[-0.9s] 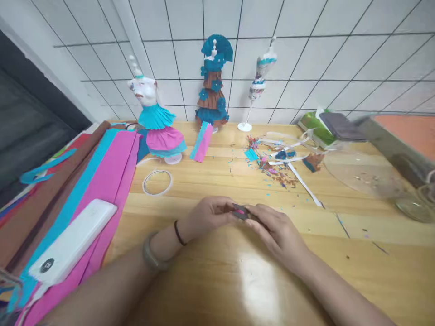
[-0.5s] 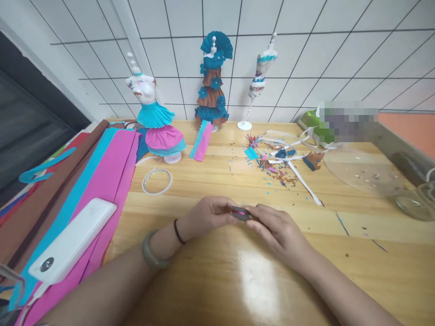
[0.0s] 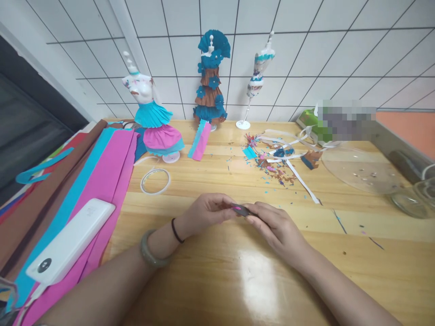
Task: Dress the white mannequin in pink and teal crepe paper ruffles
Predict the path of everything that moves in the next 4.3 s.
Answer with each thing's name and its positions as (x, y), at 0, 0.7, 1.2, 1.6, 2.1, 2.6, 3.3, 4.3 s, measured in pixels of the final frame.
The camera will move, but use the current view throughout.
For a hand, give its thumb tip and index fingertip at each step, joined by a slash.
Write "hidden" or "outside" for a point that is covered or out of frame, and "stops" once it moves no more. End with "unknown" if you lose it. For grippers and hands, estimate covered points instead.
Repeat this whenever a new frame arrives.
left hand: (239, 213)/(241, 213) (240, 217)/(242, 215) (241, 218)/(243, 217) (241, 222)/(244, 221) (243, 224)/(241, 224) (239, 216)/(240, 214) (239, 219)/(241, 218) (241, 221)/(240, 219)
right hand: (248, 218)/(238, 210) (249, 219)/(238, 214) (246, 221)/(237, 212) (248, 225)/(237, 219) (248, 223)/(233, 223) (249, 218)/(245, 187) (245, 221)/(239, 212) (248, 220)/(240, 215)

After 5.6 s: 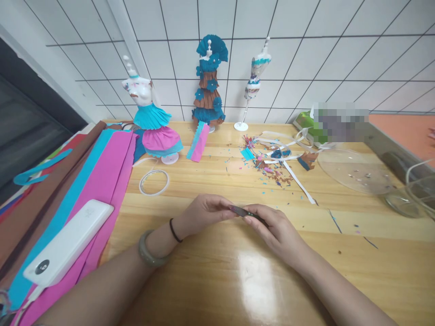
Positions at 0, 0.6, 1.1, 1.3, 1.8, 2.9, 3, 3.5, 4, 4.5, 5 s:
black and yellow thread snips: (251, 215) (250, 215) (249, 208) (255, 195) (248, 199) (258, 199) (258, 199) (258, 199) (258, 199) (249, 200) (253, 206)
small folded pink crepe paper piece: hidden hidden (235, 211) (233, 208) (227, 213) (237, 211) (238, 212) (240, 211) (236, 213) (230, 203) (231, 204)
left hand: (237, 215)/(240, 214) (237, 215)/(240, 214) (237, 215)/(239, 214) (236, 212)/(237, 212) (234, 207)/(231, 208) (238, 215)/(235, 202) (238, 217)/(236, 206) (237, 217)/(239, 208) (234, 217)/(246, 201) (235, 210)/(238, 204) (236, 210)/(234, 207)
right hand: (246, 217)/(238, 215) (245, 218)/(238, 214) (248, 211)/(242, 212) (254, 201)/(250, 197) (250, 207)/(245, 191) (243, 216)/(242, 213) (244, 216)/(242, 215) (246, 214)/(244, 214) (241, 218)/(236, 214) (253, 206)/(247, 199) (250, 211)/(244, 202)

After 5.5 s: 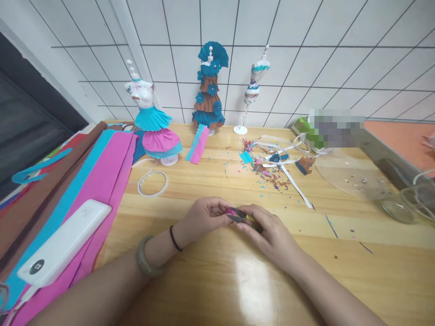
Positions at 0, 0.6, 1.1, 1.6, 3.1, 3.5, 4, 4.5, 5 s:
black and yellow thread snips: (247, 218) (248, 219) (248, 220) (253, 214) (249, 224) (251, 210) (248, 221) stops
small folded pink crepe paper piece: (232, 213) (233, 215) (234, 217) (232, 214) (234, 222) (231, 218) (233, 216) (233, 217) (234, 220)
left hand: (236, 220)/(236, 215) (236, 222)/(236, 218) (236, 225)/(237, 220) (237, 223)/(235, 219) (238, 230)/(241, 228) (237, 226)/(238, 223) (236, 225)/(239, 220) (236, 225)/(239, 223) (237, 226)/(239, 224)
right hand: (239, 224)/(235, 213) (241, 225)/(235, 216) (242, 227)/(236, 220) (246, 220)/(243, 208) (243, 227)/(234, 226) (248, 216)/(241, 210) (242, 227)/(236, 216) (242, 226)/(236, 221) (243, 228)/(236, 224)

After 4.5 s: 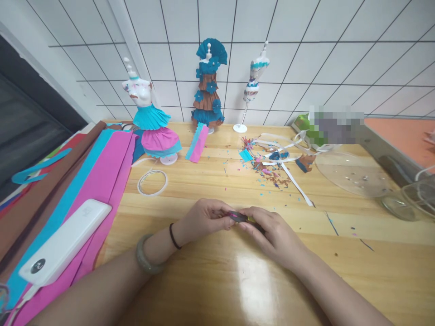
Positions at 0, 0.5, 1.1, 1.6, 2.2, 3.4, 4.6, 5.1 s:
black and yellow thread snips: (247, 219) (248, 220) (247, 219) (247, 223) (246, 223) (259, 195) (273, 200) (273, 200)
left hand: (236, 223)/(238, 222) (237, 224)/(239, 222) (236, 225)/(238, 225) (238, 227)/(240, 227) (238, 229)/(240, 227) (236, 229)/(240, 218) (230, 218)/(237, 193) (230, 217)/(237, 190)
right hand: (242, 224)/(236, 219) (242, 226)/(236, 222) (240, 226)/(235, 220) (241, 229)/(236, 224) (238, 229)/(234, 221) (257, 201)/(258, 189) (240, 220)/(235, 202) (245, 216)/(240, 199)

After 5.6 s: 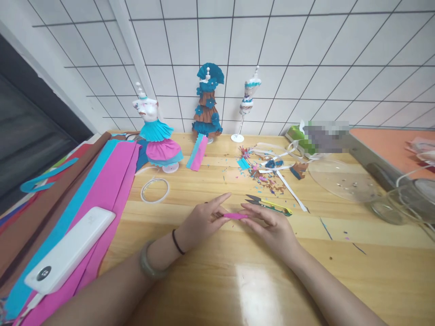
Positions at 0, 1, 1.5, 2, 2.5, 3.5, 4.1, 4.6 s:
small folded pink crepe paper piece: (235, 216) (230, 210) (239, 218) (241, 219) (239, 225) (244, 215) stops
white mannequin with pink and teal skirt: (156, 131) (156, 131) (156, 131) (156, 131) (155, 134) (205, 170) (201, 168) (202, 173)
left hand: (227, 219)/(230, 194) (231, 213)/(230, 210) (235, 216)/(240, 221) (229, 209)/(227, 200) (158, 130)/(124, 105) (201, 151)/(202, 126) (200, 150)/(202, 128) (204, 147)/(207, 135)
right hand: (245, 219)/(239, 206) (245, 215)/(243, 200) (234, 229)/(230, 207) (236, 219)/(237, 220) (232, 228)/(234, 227) (242, 216)/(241, 215) (239, 219)/(240, 215) (241, 215)/(241, 215)

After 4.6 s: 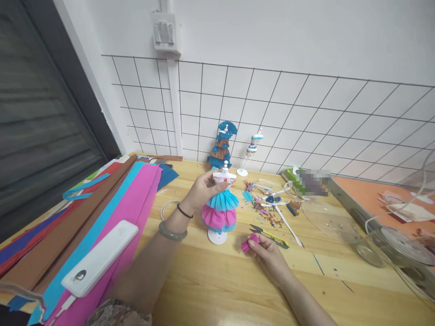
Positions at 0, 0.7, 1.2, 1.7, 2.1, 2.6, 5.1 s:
small folded pink crepe paper piece: (250, 242) (247, 241) (244, 212) (236, 214) (233, 212) (231, 211) (231, 216)
white mannequin with pink and teal skirt: (222, 201) (216, 192) (215, 189) (215, 193) (215, 193) (216, 197) (224, 189)
thin white tape roll: (170, 212) (170, 212) (170, 212) (170, 212) (170, 212) (170, 212) (205, 241)
left hand: (229, 184)/(228, 175) (226, 178)/(216, 164) (218, 178)/(214, 153) (224, 183)/(216, 155) (224, 183)/(218, 155) (225, 187)/(220, 157) (235, 186)/(226, 155)
right hand: (249, 241)/(247, 242) (246, 243)/(246, 242) (245, 213)/(243, 213) (247, 221)/(245, 215) (234, 215)/(233, 211) (236, 213)/(232, 208) (209, 255)/(200, 255)

